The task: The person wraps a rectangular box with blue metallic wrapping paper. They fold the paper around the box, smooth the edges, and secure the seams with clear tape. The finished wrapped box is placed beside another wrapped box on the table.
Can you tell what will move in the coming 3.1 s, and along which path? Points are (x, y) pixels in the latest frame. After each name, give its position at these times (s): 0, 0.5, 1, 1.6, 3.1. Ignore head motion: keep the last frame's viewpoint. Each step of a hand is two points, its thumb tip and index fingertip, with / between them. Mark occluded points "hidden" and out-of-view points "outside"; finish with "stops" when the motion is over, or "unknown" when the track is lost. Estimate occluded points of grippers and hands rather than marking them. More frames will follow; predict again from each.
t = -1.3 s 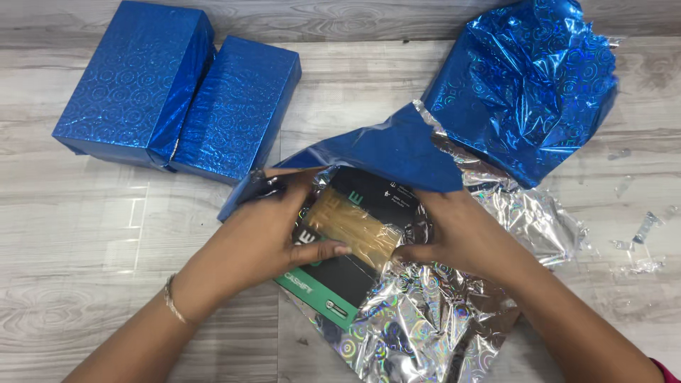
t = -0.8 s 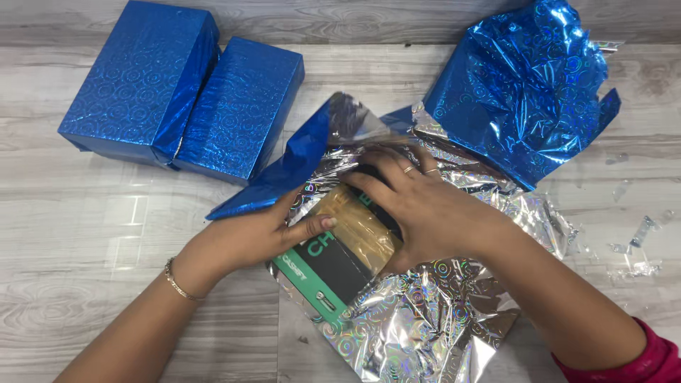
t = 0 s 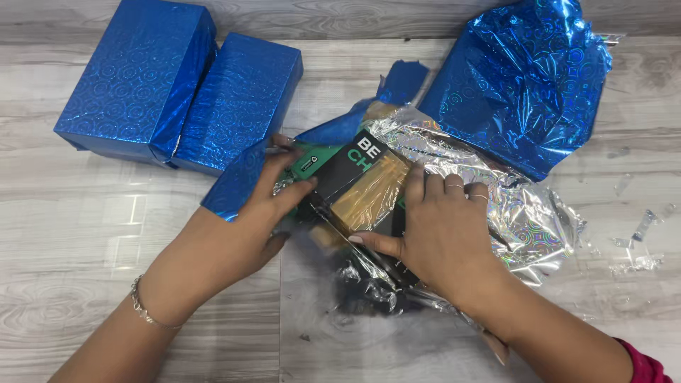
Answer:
black and green box: (364, 200) (372, 210) (384, 216) (361, 216) (372, 223)
blue wrapping paper sheet with silver underside: (410, 207) (409, 210) (403, 203) (392, 208) (384, 214)
left hand: (278, 237)/(309, 185) (303, 220)/(311, 208) (319, 209)/(310, 194) (302, 226)/(291, 204) (326, 262)/(301, 248)
right hand: (358, 244)/(422, 163) (372, 270)/(399, 171) (420, 338)/(384, 293) (518, 274)/(497, 252) (378, 254)/(385, 182)

